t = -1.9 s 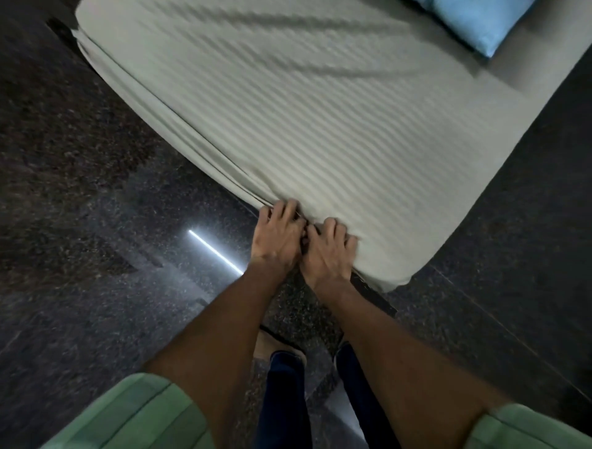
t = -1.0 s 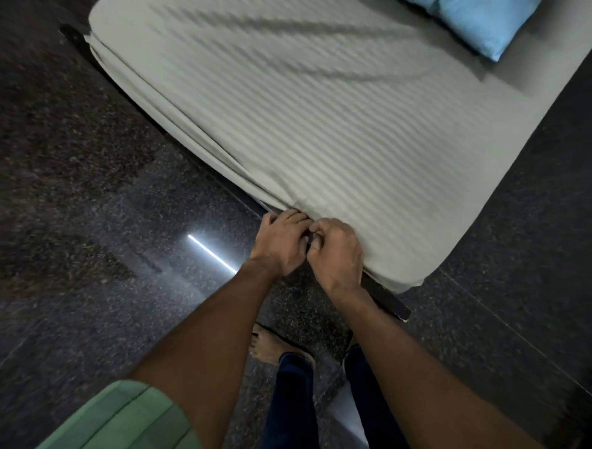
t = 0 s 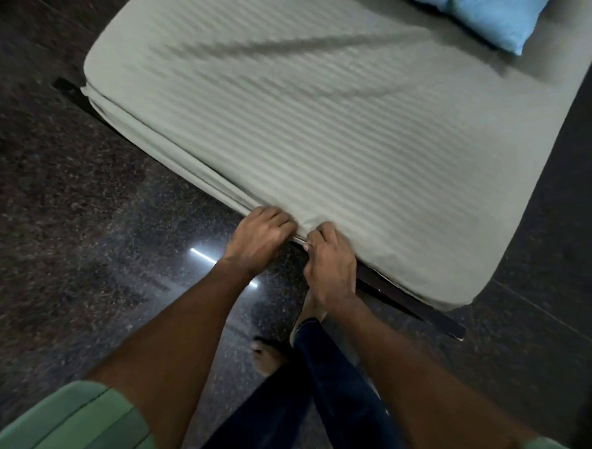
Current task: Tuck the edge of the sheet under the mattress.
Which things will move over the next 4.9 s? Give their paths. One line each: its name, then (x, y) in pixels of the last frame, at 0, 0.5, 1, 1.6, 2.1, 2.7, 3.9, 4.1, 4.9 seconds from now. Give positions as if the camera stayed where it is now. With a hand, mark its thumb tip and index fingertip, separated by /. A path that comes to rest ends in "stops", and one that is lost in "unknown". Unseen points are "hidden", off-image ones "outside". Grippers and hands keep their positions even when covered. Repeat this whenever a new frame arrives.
pale striped bed sheet: (347, 130) (329, 122) (319, 122) (320, 107) (305, 108) (298, 107) (269, 82) (266, 80) (273, 77)
left hand: (282, 236)/(289, 230) (279, 227)/(286, 224) (289, 230)/(286, 229) (225, 203)/(236, 187) (215, 200)/(224, 198) (223, 178)/(226, 178) (162, 151)/(168, 146) (155, 163)/(164, 159) (172, 148)/(166, 159)
right hand: (318, 257)/(313, 248) (315, 231)/(322, 226) (317, 230)/(313, 225) (259, 215)/(269, 204) (249, 205)/(248, 195) (255, 187)/(266, 167) (184, 174)/(185, 169) (183, 167)/(186, 161) (164, 167)/(180, 159)

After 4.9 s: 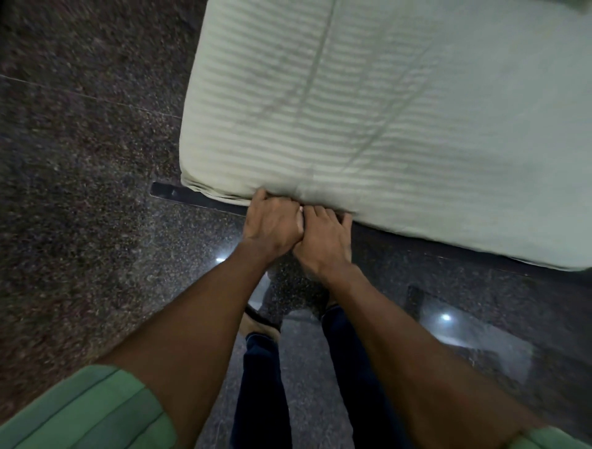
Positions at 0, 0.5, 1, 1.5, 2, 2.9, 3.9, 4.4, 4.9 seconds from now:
pale striped bed sheet: (393, 111) (373, 108) (339, 103) (317, 79) (310, 46) (287, 54) (291, 85) (276, 67) (281, 71)
left hand: (299, 215)/(290, 225) (243, 207)/(251, 199) (249, 218)/(244, 211) (162, 150)/(169, 147) (162, 100)/(170, 98) (169, 62)/(173, 66) (217, 68)/(212, 68) unknown
right hand: (297, 235)/(301, 220) (271, 209)/(276, 198) (249, 226)/(254, 208) (187, 175)/(202, 160) (161, 123)/(173, 123) (175, 85)/(172, 97) (221, 111)/(218, 125) (199, 88)/(204, 74) (210, 97)/(218, 95)

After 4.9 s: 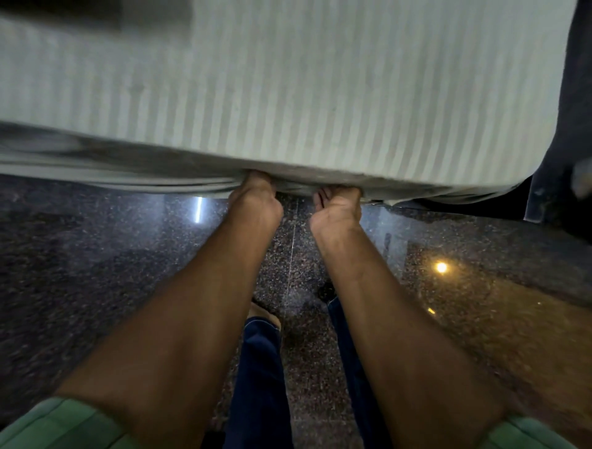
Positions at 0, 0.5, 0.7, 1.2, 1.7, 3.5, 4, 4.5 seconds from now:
pale striped bed sheet: (296, 93) (286, 86) (285, 93) (263, 79) (190, 57) (100, 82) (104, 86) (107, 90)
left hand: (270, 171)/(268, 169) (241, 167)/(264, 152) (255, 182)/(274, 183) (237, 189)/(241, 183) (167, 181)/(168, 185) (29, 142)/(60, 136) unknown
right hand: (339, 189)/(328, 182) (376, 179)/(339, 153) (362, 184)/(328, 171) (247, 177)/(249, 182) (234, 173)/(222, 175) (176, 161)/(168, 154) unknown

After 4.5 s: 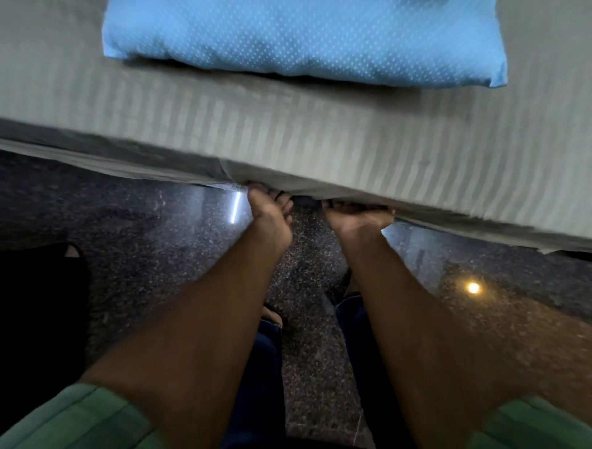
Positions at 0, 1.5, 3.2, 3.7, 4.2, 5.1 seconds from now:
pale striped bed sheet: (314, 134) (104, 64) outside outside outside outside
left hand: (262, 188)/(285, 185) (88, 149)/(104, 142) (24, 137)/(31, 139) unknown
right hand: (382, 198)/(354, 186) (218, 168)/(209, 162) (102, 153)/(97, 147) unknown

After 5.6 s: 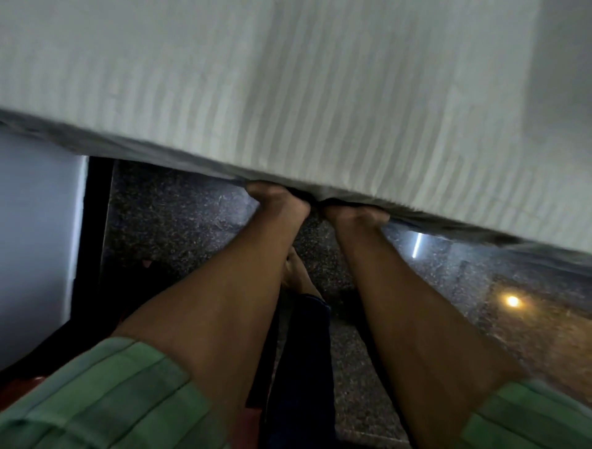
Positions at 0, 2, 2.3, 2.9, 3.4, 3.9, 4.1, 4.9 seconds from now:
pale striped bed sheet: (314, 102) (265, 77) (242, 39) (218, 51) (190, 31) outside outside outside
left hand: (258, 174)/(283, 163) (180, 164)/(208, 163) (115, 143)/(122, 158) (113, 142)/(115, 146) (74, 131)/(116, 125) (8, 143)/(38, 150) outside outside
right hand: (369, 189)/(352, 184) (269, 183)/(254, 176) (183, 175)/(170, 178) (163, 165)/(173, 162) (160, 156)/(144, 151) (11, 146)/outside outside outside

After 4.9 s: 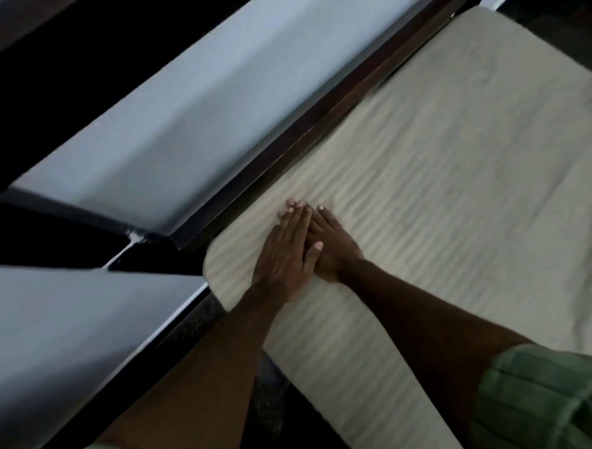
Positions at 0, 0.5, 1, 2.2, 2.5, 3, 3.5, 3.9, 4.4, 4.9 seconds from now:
pale striped bed sheet: (435, 204) (454, 173) (495, 157) (483, 167) (498, 180) (516, 205) (502, 224) (538, 231) (499, 283) (493, 323)
left hand: (320, 241)/(306, 205) (344, 152)/(334, 129) (408, 112)/(403, 94) (502, 62)/(501, 39) (497, 69)/(500, 41) (542, 117)/(537, 104) (490, 146)/(486, 136) (469, 203)/(469, 188) (433, 263)/(440, 244) (434, 336)/(435, 311)
right hand: (296, 248)/(288, 212) (372, 136)/(379, 114) (394, 135)/(400, 108) (472, 71)/(491, 41) outside outside (581, 210)/outside (462, 233)/(488, 214) (409, 279)/(436, 257) (365, 355)/(399, 329)

